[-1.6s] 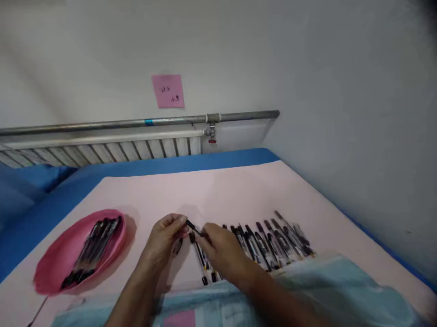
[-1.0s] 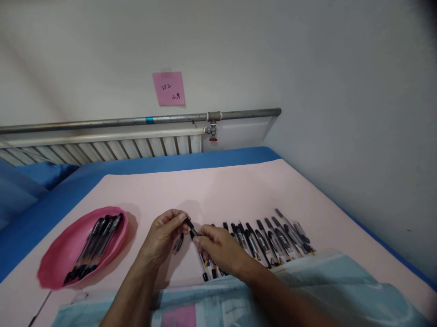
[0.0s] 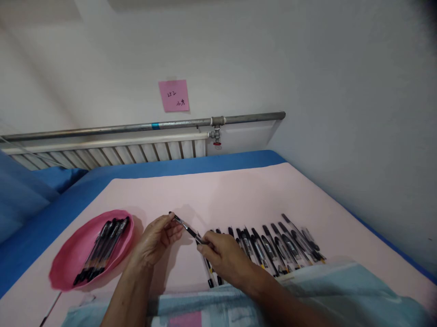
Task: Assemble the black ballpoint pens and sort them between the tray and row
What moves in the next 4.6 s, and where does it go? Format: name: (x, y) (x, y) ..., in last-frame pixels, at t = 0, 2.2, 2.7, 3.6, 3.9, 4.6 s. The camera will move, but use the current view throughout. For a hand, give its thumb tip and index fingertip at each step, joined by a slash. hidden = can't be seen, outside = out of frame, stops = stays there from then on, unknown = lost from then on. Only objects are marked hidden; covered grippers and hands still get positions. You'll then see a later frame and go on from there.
black ballpoint pen: (195, 235) (109, 243) hidden hidden hidden hidden
black ballpoint pen barrel: (206, 266) (206, 266) (204, 262) (219, 228) (216, 227) (203, 247)
thin black ink refill: hidden (206, 256) (206, 256) (195, 255) (191, 247) (170, 217)
left hand: (175, 214)/(174, 217) (126, 224)/(117, 236) (200, 247)/(193, 253) (199, 236)/(195, 246) (188, 247)/(187, 252) (168, 212)/(165, 214)
right hand: (201, 245)/(205, 253) (206, 236)/(204, 241) (214, 229)/(210, 232) (214, 230)/(210, 224) (213, 232)/(209, 225) (204, 253)/(196, 248)

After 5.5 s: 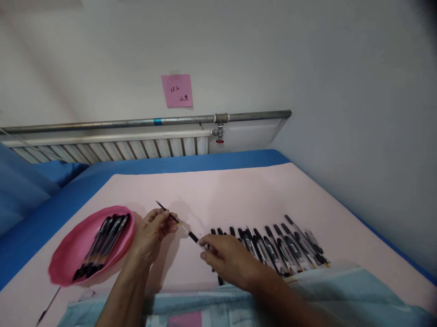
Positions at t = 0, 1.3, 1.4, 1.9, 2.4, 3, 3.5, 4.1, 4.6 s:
black ballpoint pen barrel: (206, 247) (215, 233) (216, 232) (217, 233) (206, 245) (206, 244) (205, 248) stops
left hand: (172, 212)/(167, 213) (200, 245)/(199, 245) (205, 258)/(202, 260) (208, 266)/(208, 271) (184, 220)/(184, 220) (189, 224)/(191, 222) (191, 223)/(192, 226) (189, 221)/(195, 219) (190, 221)/(192, 226)
right hand: (206, 252)/(198, 249) (212, 234)/(207, 232) (214, 233)/(209, 229) (214, 234)/(209, 231) (206, 249)/(201, 248) (205, 248)/(200, 248) (203, 250)/(200, 255) (203, 249)/(199, 252) (203, 251)/(197, 253)

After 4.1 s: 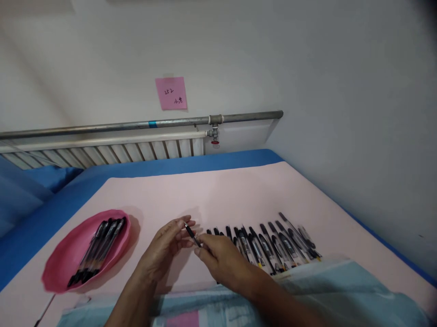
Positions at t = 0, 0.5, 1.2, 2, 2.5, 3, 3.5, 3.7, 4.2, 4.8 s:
black ballpoint pen barrel: (199, 244) (199, 246) (200, 246) (200, 249) (218, 220) (213, 225) (198, 247) (197, 244) (168, 230) (93, 247)
small silver pen tip: (186, 225) (185, 228) (187, 228) (186, 229) (208, 198) (201, 204) hidden hidden hidden hidden
black and clear pen cap: hidden hidden hidden hidden (207, 251) (185, 232) (175, 221) (182, 224) (155, 209) hidden
left hand: (185, 221)/(191, 219) (185, 222)/(188, 227) (187, 223)/(190, 227) (189, 224)/(189, 229) (205, 236)/(199, 242) (189, 230)/(185, 235) (177, 220)/(175, 221) (185, 223)/(182, 225) (173, 220)/(170, 220) (102, 232)/(98, 235)
right hand: (199, 248)/(195, 252) (199, 250)/(193, 253) (199, 248)/(194, 252) (199, 250)/(195, 256) (216, 221)/(213, 227) (211, 230)/(207, 233) (200, 251)/(201, 258) (200, 252)/(196, 243) (197, 239)/(197, 235) (206, 229)/(204, 228)

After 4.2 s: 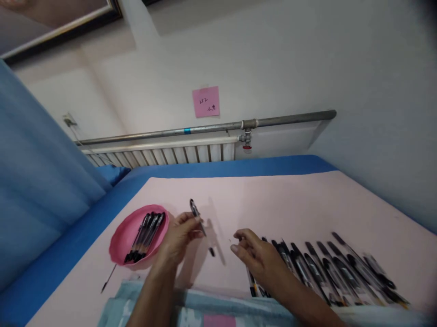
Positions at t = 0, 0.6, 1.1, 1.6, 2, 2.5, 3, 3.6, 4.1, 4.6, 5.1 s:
black ballpoint pen barrel: (203, 231) (140, 234) hidden hidden hidden hidden hidden hidden hidden hidden hidden
black ballpoint pen barrel: hidden hidden (251, 267) (233, 260) (260, 231) (261, 230) (249, 243) (246, 246) stops
thin black ink refill: hidden hidden (252, 264) (252, 264) (252, 264) (235, 249) (214, 216) stops
left hand: (208, 221)/(205, 222) (146, 223)/(143, 225) (245, 245)/(240, 253) (237, 241)/(233, 248) (247, 231)/(244, 237) (235, 245)/(231, 254) (211, 209)/(207, 211) (207, 208)/(204, 209) stops
right hand: (231, 245)/(230, 241) (240, 236)/(238, 235) (261, 225)/(258, 224) (259, 229)/(255, 229) (253, 232)/(249, 230) (255, 231)/(251, 227) (246, 246)/(239, 242) (244, 251)/(236, 247) stops

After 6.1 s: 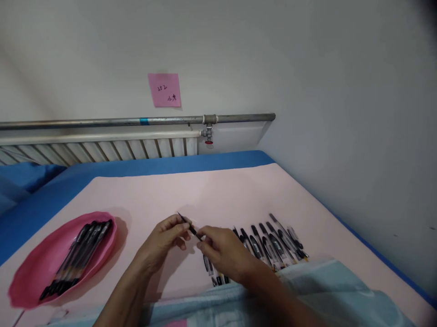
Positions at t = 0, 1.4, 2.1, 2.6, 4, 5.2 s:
black ballpoint pen barrel: (204, 243) (213, 230) (212, 231) (206, 239) (198, 243) (195, 245)
small silver pen tip: hidden hidden hidden (179, 232) (181, 224) (182, 225)
left hand: (188, 223)/(189, 222) (210, 280)/(213, 291) (215, 282)/(217, 288) (179, 233)/(176, 233) (181, 222)/(183, 222) (183, 220)/(184, 224)
right hand: (201, 242)/(196, 242) (209, 231)/(204, 227) (209, 231)/(204, 227) (206, 244)/(198, 242) (197, 244)/(193, 247) (193, 245)/(189, 249)

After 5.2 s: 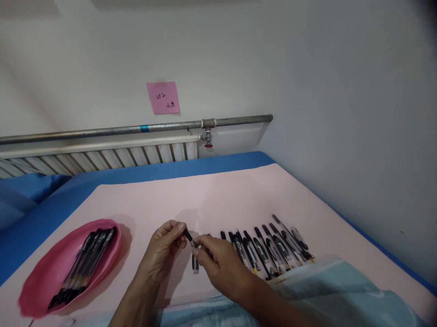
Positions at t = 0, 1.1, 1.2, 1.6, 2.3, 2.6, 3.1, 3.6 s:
black ballpoint pen barrel: (198, 249) (200, 249) (199, 249) (197, 250) (211, 232) (207, 242) (203, 249) (212, 237)
small silver pen tip: (184, 229) (186, 231) (186, 230) (186, 229) (199, 209) (190, 220) (186, 231) (196, 216)
black and clear pen cap: (195, 262) (195, 262) (195, 262) (195, 262) (195, 262) (195, 262) (195, 262) (193, 248)
left hand: (186, 224)/(187, 228) (187, 224)/(187, 229) (187, 225)/(189, 227) (187, 226)/(189, 228) (199, 235)/(193, 243) (189, 223)/(192, 230) (189, 226)/(189, 232) (197, 245)/(193, 253)
right hand: (196, 249)/(192, 253) (197, 249)/(194, 254) (197, 249)/(194, 255) (196, 249)/(192, 257) (208, 232)/(203, 233) (202, 240)/(200, 243) (200, 249)/(197, 257) (209, 235)/(205, 238)

